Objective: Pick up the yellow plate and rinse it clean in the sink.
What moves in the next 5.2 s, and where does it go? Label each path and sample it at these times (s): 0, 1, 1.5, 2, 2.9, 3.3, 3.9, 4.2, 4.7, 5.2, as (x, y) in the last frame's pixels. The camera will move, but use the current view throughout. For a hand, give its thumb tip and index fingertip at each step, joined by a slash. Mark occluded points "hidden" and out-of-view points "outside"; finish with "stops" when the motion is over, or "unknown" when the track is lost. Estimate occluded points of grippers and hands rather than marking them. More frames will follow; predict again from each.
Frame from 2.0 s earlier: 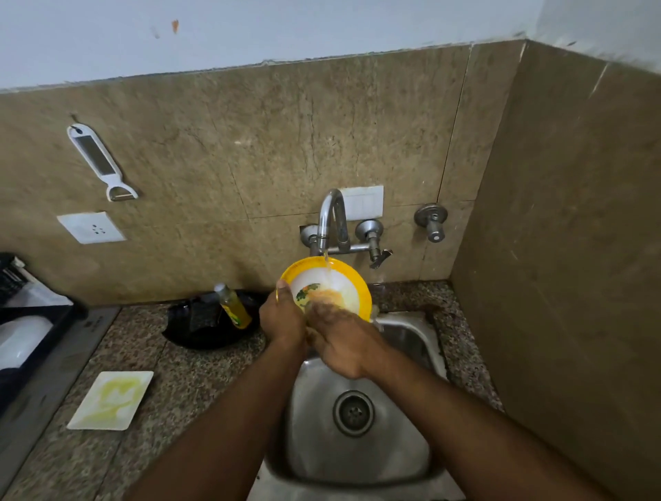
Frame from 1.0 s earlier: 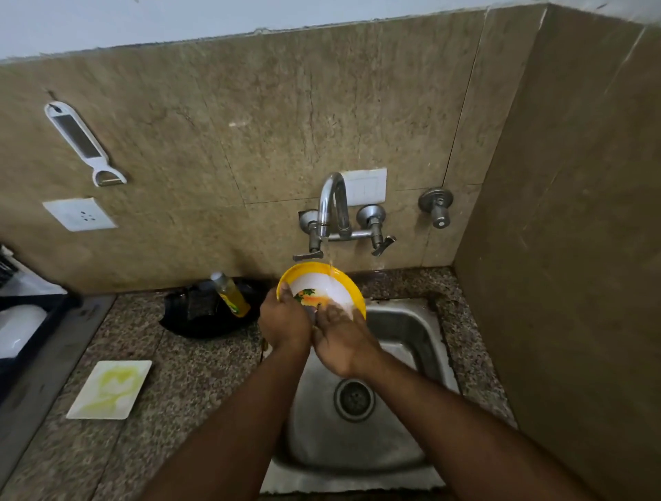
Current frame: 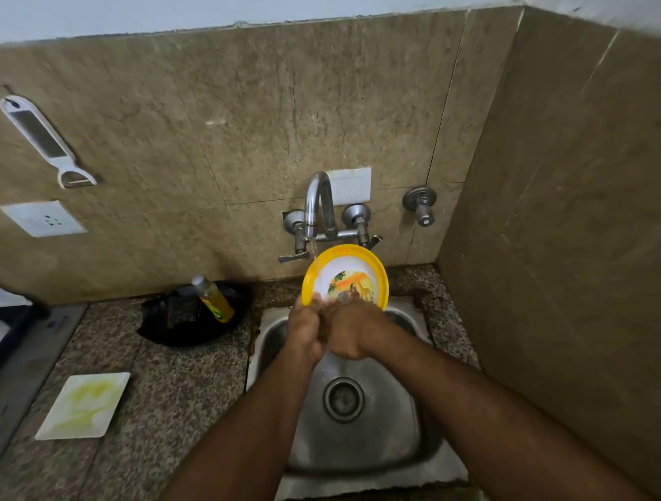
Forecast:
yellow-rimmed round plate: (345, 286) (324, 300) (335, 310) (332, 306) (309, 323) (336, 301) (310, 313) (304, 306) (303, 329) (321, 305)
left hand: (318, 297)/(318, 292) (315, 298)/(298, 293) (322, 335)/(305, 301) (338, 323)/(325, 300) (326, 338)/(311, 311) (344, 346)/(351, 327) (338, 363)/(334, 299) (327, 368)/(329, 337) (338, 364)/(303, 311) (353, 359)/(335, 297)
right hand: (325, 334)/(323, 305) (358, 299)/(356, 270) (356, 299)/(360, 297) (357, 313)/(360, 304) (337, 299)/(332, 311) (365, 276)/(360, 282) (343, 301)/(334, 305) (332, 306)/(315, 321) (333, 311)/(328, 323) (339, 294)/(341, 287)

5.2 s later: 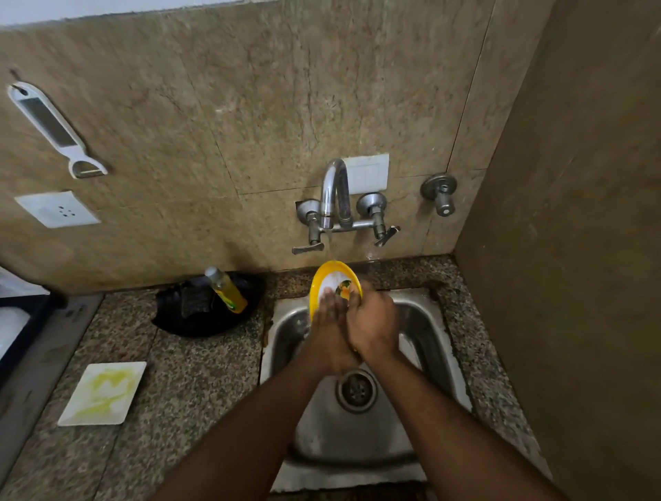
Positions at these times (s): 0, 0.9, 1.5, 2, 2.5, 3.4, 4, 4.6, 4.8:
yellow-rimmed round plate: (337, 297) (326, 300) (315, 297) (341, 317) (353, 290) (338, 297) (330, 291) stops
left hand: (368, 352)/(350, 289) (317, 311)/(303, 299) (311, 316)/(295, 299) (314, 325)/(317, 333) (331, 285)/(341, 292) (322, 270)/(344, 276) (314, 266)/(329, 272) (327, 258)/(346, 265) (326, 261)/(345, 265)
right hand: (355, 287)/(357, 279) (359, 296)/(355, 291) (353, 279)/(345, 301) (370, 302)/(365, 311) (379, 291)/(375, 258) (328, 296)/(329, 271) (327, 269)/(342, 249) (338, 258)/(345, 248) (334, 264)/(343, 247)

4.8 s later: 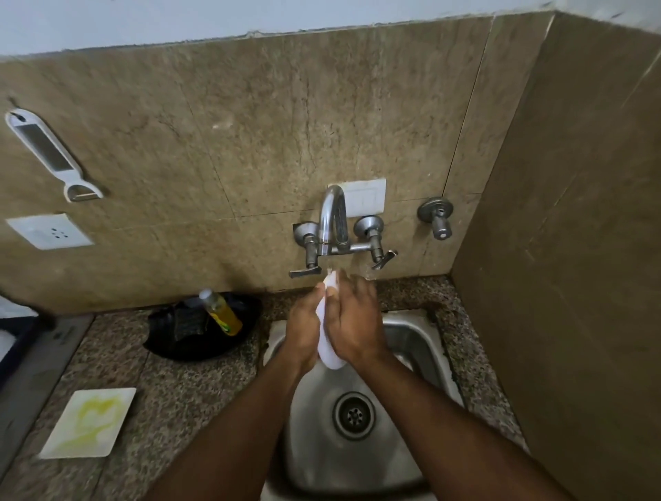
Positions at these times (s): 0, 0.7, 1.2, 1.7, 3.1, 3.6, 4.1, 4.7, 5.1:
yellow-rimmed round plate: (332, 319) (319, 330) (326, 322) (327, 327) (340, 325) (329, 309) (341, 315) (345, 327) (340, 316)
left hand: (324, 287)/(343, 291) (298, 276)/(330, 286) (319, 280)/(335, 290) (317, 287)/(333, 293) (334, 288)/(345, 297) (308, 280)/(339, 296) (317, 322)/(323, 327) (317, 327)/(322, 318) (307, 319)/(306, 296)
right hand: (332, 291)/(340, 272) (312, 308)/(320, 285) (325, 290)/(334, 273) (321, 300)/(335, 278) (351, 310)/(356, 298) (332, 328)/(328, 303) (366, 360)/(342, 340) (355, 287)/(354, 253) (377, 301)/(368, 298)

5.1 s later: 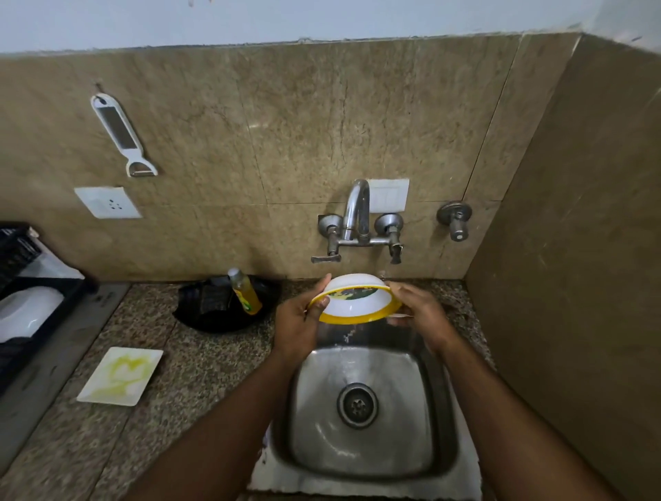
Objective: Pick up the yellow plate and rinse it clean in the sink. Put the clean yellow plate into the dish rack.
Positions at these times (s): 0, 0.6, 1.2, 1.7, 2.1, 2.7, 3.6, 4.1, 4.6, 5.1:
yellow-rimmed round plate: (355, 299) (352, 283) (355, 275) (355, 326) (344, 323) (308, 336) (32, 290) outside outside outside
left hand: (326, 298)/(326, 278) (319, 287)/(316, 265) (321, 282)/(318, 259) (328, 327)/(326, 349) (309, 327)/(316, 331) (268, 348)/(271, 342) outside outside outside outside
right hand: (391, 289)/(383, 286) (391, 281)/(383, 260) (400, 274)/(390, 250) (394, 320)/(383, 301) (392, 327)/(373, 300) (358, 336)/(349, 329) (43, 292)/(53, 283) outside outside outside

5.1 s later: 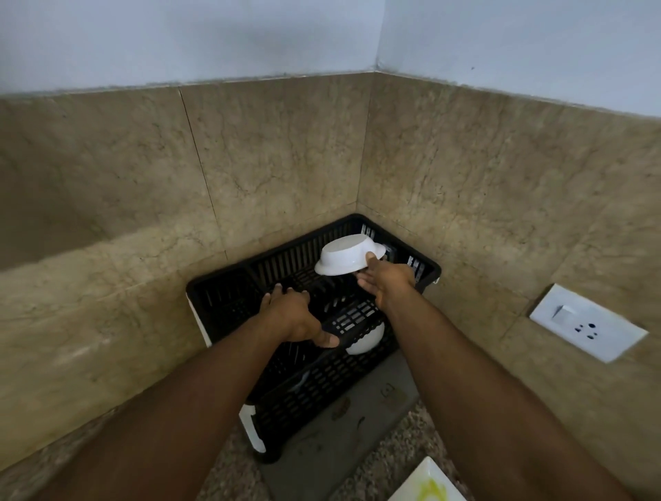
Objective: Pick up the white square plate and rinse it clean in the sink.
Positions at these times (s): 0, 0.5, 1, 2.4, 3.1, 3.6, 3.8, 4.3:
white square plate: (429, 489) (429, 489) outside outside outside outside outside outside
left hand: (338, 341)/(305, 289) (406, 405)/(395, 396) outside/(408, 479) outside outside outside outside outside
right hand: (365, 254)/(365, 268) (425, 391)/(423, 393) outside unknown

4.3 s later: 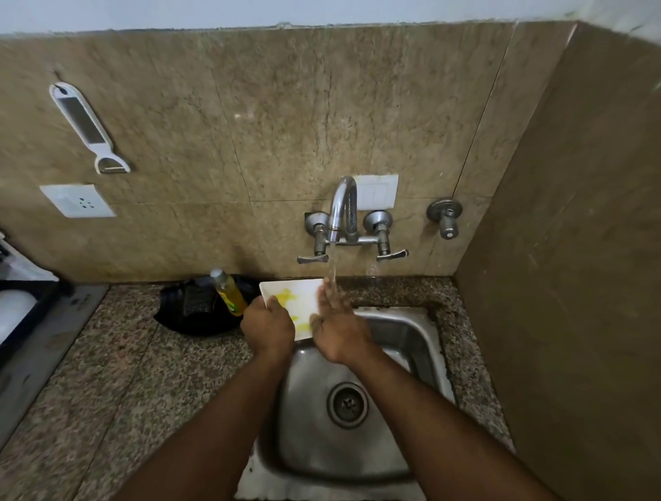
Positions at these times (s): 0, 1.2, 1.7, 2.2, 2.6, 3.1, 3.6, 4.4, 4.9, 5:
white square plate: (295, 308) (309, 295) (336, 309) (350, 307) (353, 288) (357, 311) (345, 310) (326, 317) (340, 315) (344, 316)
left hand: (268, 297)/(275, 304) (281, 282)/(284, 286) (335, 329)/(304, 311) (325, 317)/(324, 326) (332, 299)/(336, 303) (331, 297)/(329, 303) (308, 300)/(317, 304) (289, 310)/(301, 314) (302, 307)/(310, 306) (305, 310)/(317, 305)
right hand: (314, 314)/(323, 288) (335, 305)/(330, 296) (346, 331)/(348, 315) (340, 340)/(344, 333) (344, 319)/(352, 303) (349, 339)/(349, 325) (346, 319)/(384, 290) (298, 335)/(292, 317) (303, 301)/(313, 288) (307, 295)/(320, 280)

